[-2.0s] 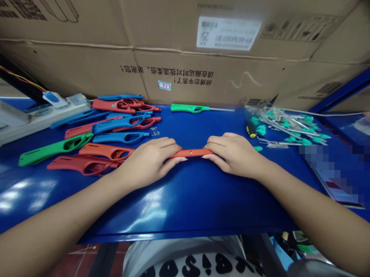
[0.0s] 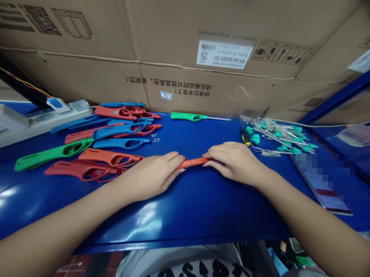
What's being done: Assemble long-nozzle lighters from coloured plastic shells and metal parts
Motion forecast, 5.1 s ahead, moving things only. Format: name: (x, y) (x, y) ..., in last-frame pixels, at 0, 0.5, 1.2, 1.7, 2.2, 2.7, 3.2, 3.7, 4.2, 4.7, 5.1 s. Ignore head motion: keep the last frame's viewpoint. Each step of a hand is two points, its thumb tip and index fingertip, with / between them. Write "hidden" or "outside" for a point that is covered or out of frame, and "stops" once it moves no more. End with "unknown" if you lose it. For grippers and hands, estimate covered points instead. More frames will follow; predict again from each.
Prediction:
orange long-nozzle lighter: (193, 162) (190, 153) (190, 160) (196, 164) (195, 168) (203, 173) (201, 176) (206, 174) (210, 172) stops
black and yellow screwdriver: (245, 137) (245, 137) (245, 137) (245, 137) (245, 133) (208, 136) (182, 149) (190, 138) (215, 130) (214, 135) (217, 135)
small metal screw: hidden hidden hidden hidden hidden hidden hidden (161, 132) (174, 132) (178, 139) (178, 143)
left hand: (184, 171)/(184, 167) (177, 161)/(177, 155) (180, 167)/(183, 162) (186, 171)/(189, 163) (179, 174)/(187, 163) (184, 184)/(188, 174) (189, 189)/(190, 178) (189, 187)/(194, 175) (173, 138)/(180, 139) (172, 140)/(177, 137) (176, 142)/(178, 141)
right hand: (205, 163)/(205, 161) (232, 145)/(229, 142) (206, 161)/(202, 161) (210, 163)/(211, 162) (240, 136)/(248, 132) (221, 136)/(215, 133) (194, 152)/(190, 144) (204, 141)/(199, 136) (229, 126)/(223, 128) (227, 129)/(220, 131) (232, 129)/(225, 131)

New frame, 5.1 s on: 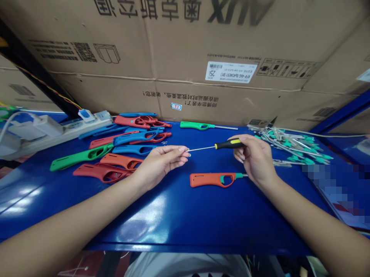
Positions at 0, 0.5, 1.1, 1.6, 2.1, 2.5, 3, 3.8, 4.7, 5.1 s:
black and yellow screwdriver: (225, 145) (226, 144) (226, 143) (227, 131) (229, 135) (227, 141) (215, 150) (206, 156) (197, 155) (203, 162)
small metal screw: (188, 151) (189, 151) (189, 152) (191, 153) (193, 164) (195, 166) (193, 179) (194, 180) (194, 183) (193, 184)
left hand: (186, 150)/(188, 149) (188, 151)/(189, 150) (189, 152)/(188, 151) (190, 154)/(193, 151) (196, 169)/(197, 156) (196, 170)/(197, 169) (198, 187)/(205, 171) (196, 187)/(197, 183) stops
right hand: (239, 138)/(233, 140) (238, 136)/(234, 140) (237, 131)/(238, 146) (236, 123)/(235, 117) (236, 125)/(235, 123) (232, 132)/(230, 128) (217, 150)/(214, 135) (202, 165)/(207, 133) (193, 161)/(187, 136) (195, 161)/(190, 140)

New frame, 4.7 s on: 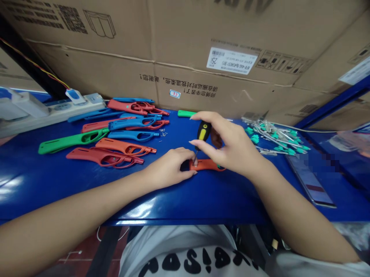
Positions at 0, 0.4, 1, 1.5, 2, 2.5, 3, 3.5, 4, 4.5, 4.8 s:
black and yellow screwdriver: (203, 134) (210, 139) (206, 136) (206, 143) (205, 135) (210, 136) (206, 137) (206, 139) (208, 140) (207, 141) (212, 142)
right hand: (195, 143)/(190, 119) (198, 142)/(194, 123) (202, 138)/(197, 122) (205, 135)/(196, 125) (208, 129)/(197, 113) (209, 132)/(203, 116) (211, 130)/(200, 121) (206, 136)/(194, 122) (206, 136)/(198, 123) (208, 137)/(196, 120) (207, 137)/(200, 126)

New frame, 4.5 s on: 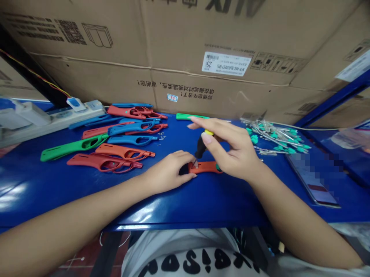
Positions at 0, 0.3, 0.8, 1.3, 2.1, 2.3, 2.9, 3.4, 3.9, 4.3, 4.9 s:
orange long-nozzle lighter: (212, 167) (213, 167) (213, 167) (213, 166) (213, 166) (212, 167) (212, 168) (212, 167) (204, 166) (197, 129) (197, 114)
black and yellow screwdriver: (202, 145) (207, 145) (206, 140) (208, 143) (202, 144) (200, 149) (201, 147) (214, 138) (257, 122) (271, 116) (250, 126)
left hand: (195, 175)/(197, 169) (194, 175)/(197, 169) (195, 175)/(197, 169) (195, 175)/(195, 169) (195, 174)/(197, 168) (195, 174)/(197, 168) (197, 174)/(197, 170) (192, 173)/(194, 168) (190, 169)/(194, 162) (187, 129)/(185, 130) (187, 113)/(192, 110)
right hand: (202, 140)/(190, 124) (202, 140)/(195, 130) (209, 135)/(193, 126) (202, 145)/(193, 132) (205, 141)/(191, 130) (201, 147)/(189, 140) (202, 145)/(191, 142) (217, 131)/(209, 124) (257, 117)/(253, 113) (271, 113)/(266, 110) (247, 128)/(240, 126)

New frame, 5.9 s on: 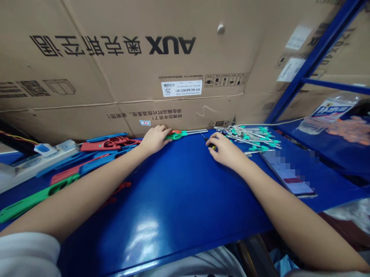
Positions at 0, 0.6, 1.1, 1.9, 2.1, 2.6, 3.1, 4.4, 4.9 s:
left hand: (171, 139)/(172, 131) (170, 139)/(173, 137) (175, 138)/(174, 138) (176, 137)/(175, 134) (177, 136)/(175, 135) (175, 137)/(174, 133) (174, 135)/(173, 133) (178, 136)/(177, 129) (177, 135)/(177, 129)
right hand: (210, 148)/(206, 147) (210, 152)/(206, 150) (210, 151)/(205, 150) (212, 148)/(206, 146) (213, 146)/(208, 144) (214, 149)/(212, 144) stops

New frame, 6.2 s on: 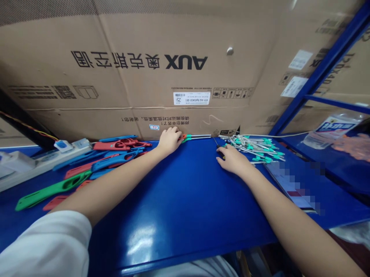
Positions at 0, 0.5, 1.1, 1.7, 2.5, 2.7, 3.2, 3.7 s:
blue lighter shell half: (119, 138) (119, 138) (119, 138) (119, 136) (178, 182) (174, 176) (172, 183) (177, 175)
blue lighter shell half: hidden hidden hidden (119, 138) (179, 188) (177, 185) (190, 155) (182, 194)
left hand: (183, 140)/(181, 134) (182, 140)/(179, 135) (120, 139)/(118, 133) (121, 136)/(118, 136) (173, 193)/(179, 185) (169, 187)/(171, 170) (164, 196)/(163, 186) (166, 180)/(170, 178)
right hand: (218, 157)/(217, 151) (218, 157)/(216, 151) (218, 148)/(213, 144) (212, 151)/(207, 145) (192, 188)/(189, 186) (195, 184)/(194, 182) (202, 156)/(206, 160) (195, 190)/(209, 188)

